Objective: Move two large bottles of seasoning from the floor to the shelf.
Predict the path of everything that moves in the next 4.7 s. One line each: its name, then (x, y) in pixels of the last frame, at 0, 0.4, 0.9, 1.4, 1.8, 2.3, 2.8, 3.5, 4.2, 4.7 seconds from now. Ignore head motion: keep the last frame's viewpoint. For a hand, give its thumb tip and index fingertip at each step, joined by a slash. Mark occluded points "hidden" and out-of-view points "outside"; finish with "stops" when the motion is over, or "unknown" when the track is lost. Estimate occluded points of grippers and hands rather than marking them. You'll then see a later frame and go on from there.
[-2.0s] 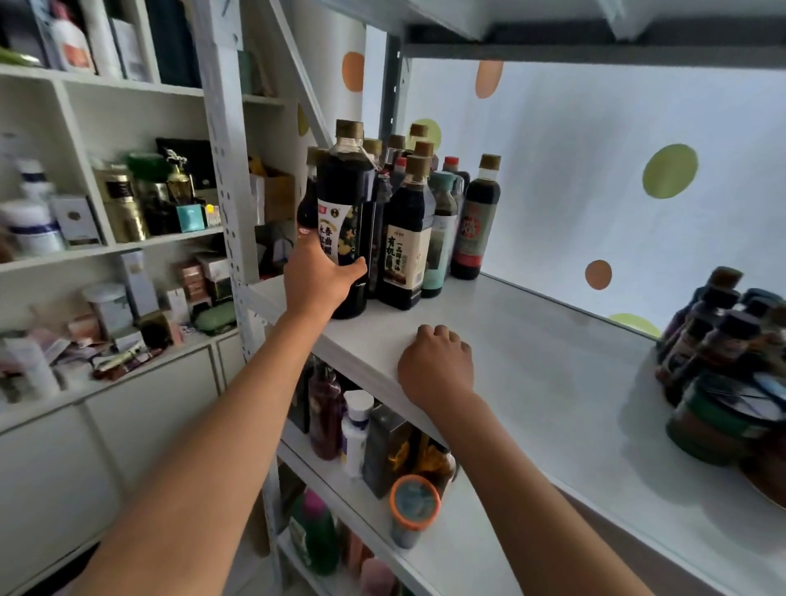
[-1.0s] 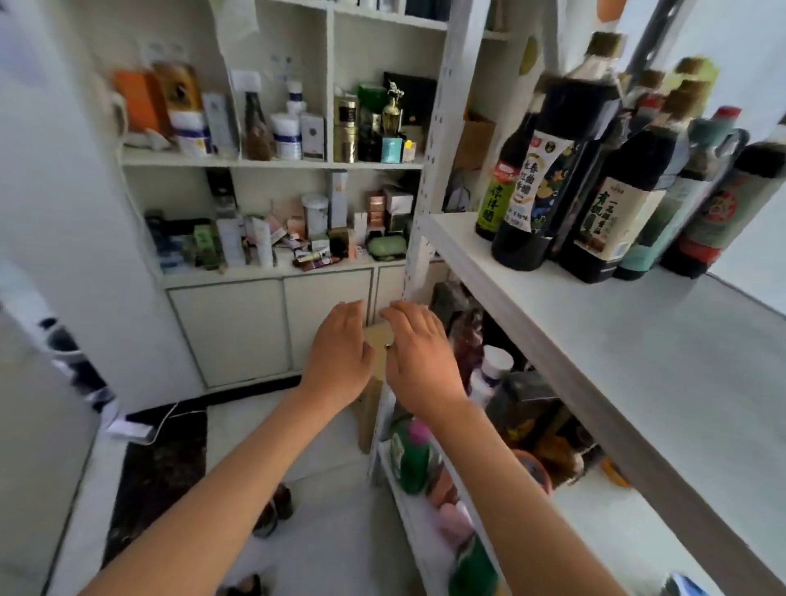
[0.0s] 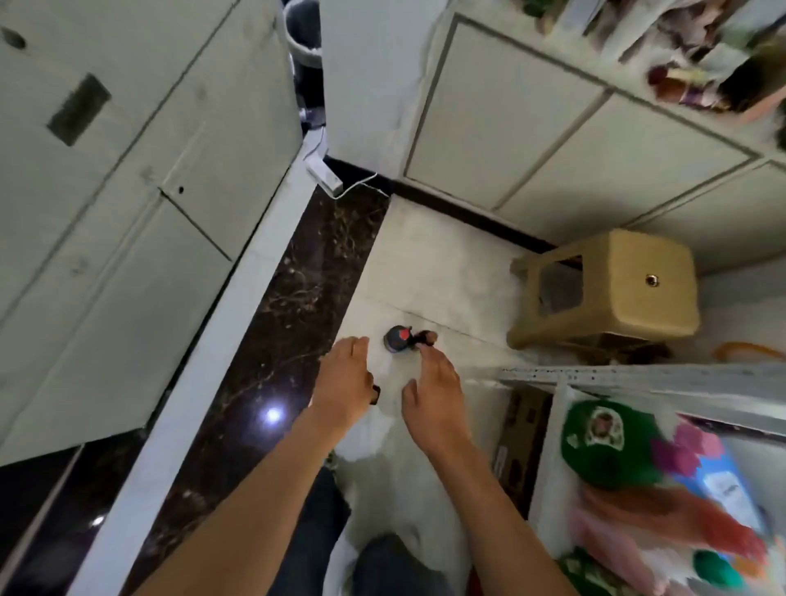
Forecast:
dark bottle with red and yellow label: (353, 385) (353, 385) (353, 382) (356, 385) (378, 385) (547, 408) hidden hidden hidden hidden
dark square bottle with cream label: (373, 394) (373, 394) (368, 389) (374, 391) (408, 393) (588, 438) hidden hidden hidden hidden
left hand: (361, 375)/(363, 340) (349, 389)/(350, 366) (353, 395)/(352, 380) (343, 394)/(349, 387) (370, 388)/(376, 375) (607, 416)/(615, 355) unknown
right hand: (415, 382)/(421, 343) (373, 388)/(380, 369) (361, 402)/(364, 389) (381, 401)/(374, 397) (415, 400)/(413, 388) (617, 418)/(656, 402) unknown

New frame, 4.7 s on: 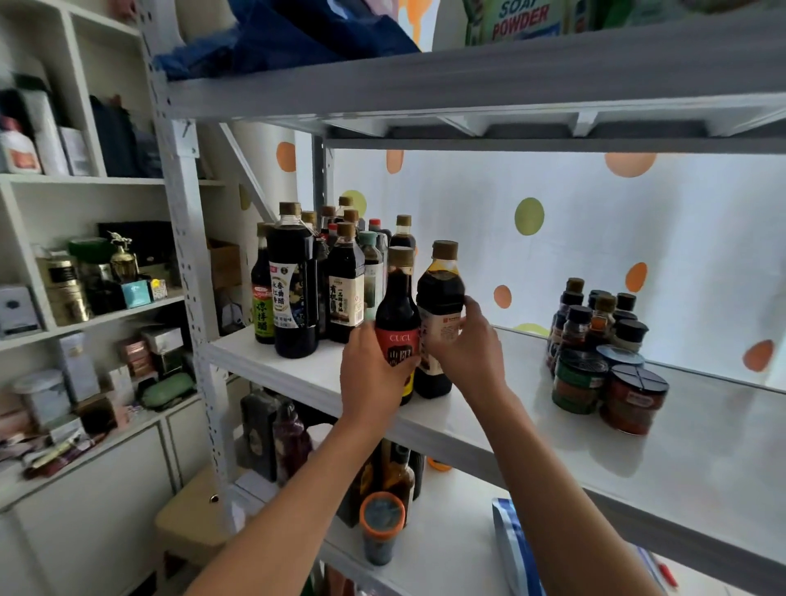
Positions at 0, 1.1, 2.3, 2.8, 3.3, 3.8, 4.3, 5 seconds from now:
dark bottle with red and yellow label: (397, 329) (414, 285) (405, 274) stops
dark square bottle with cream label: (438, 320) (436, 273) (427, 263) stops
left hand: (419, 353)/(381, 319) (424, 301)/(400, 280) (409, 319)/(403, 305) (358, 345)/(357, 314) (191, 484)/(175, 438) outside/(64, 594) outside outside
right hand: (428, 325)/(451, 300) (434, 278)/(438, 271) (426, 307)/(436, 295) (400, 337)/(409, 310) (222, 458)/(227, 416) (99, 593)/(107, 563) outside outside

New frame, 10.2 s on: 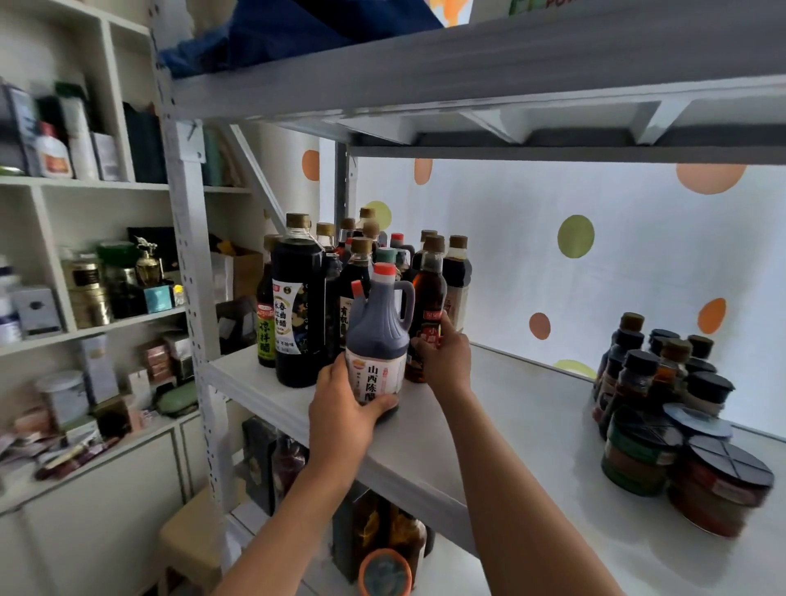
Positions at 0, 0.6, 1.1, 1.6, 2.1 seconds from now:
vinegar jug with red cap and handle: (377, 344) (386, 332) (392, 328) (397, 322) (396, 322)
left hand: (399, 393)/(348, 350) (404, 380)/(358, 348) (408, 372)/(370, 344) (408, 363)/(369, 332) (408, 365)/(369, 332)
right hand: (415, 342)/(430, 311) (414, 368)/(414, 334) (409, 359)/(426, 343) (421, 362)/(424, 341) (424, 355)/(428, 337)

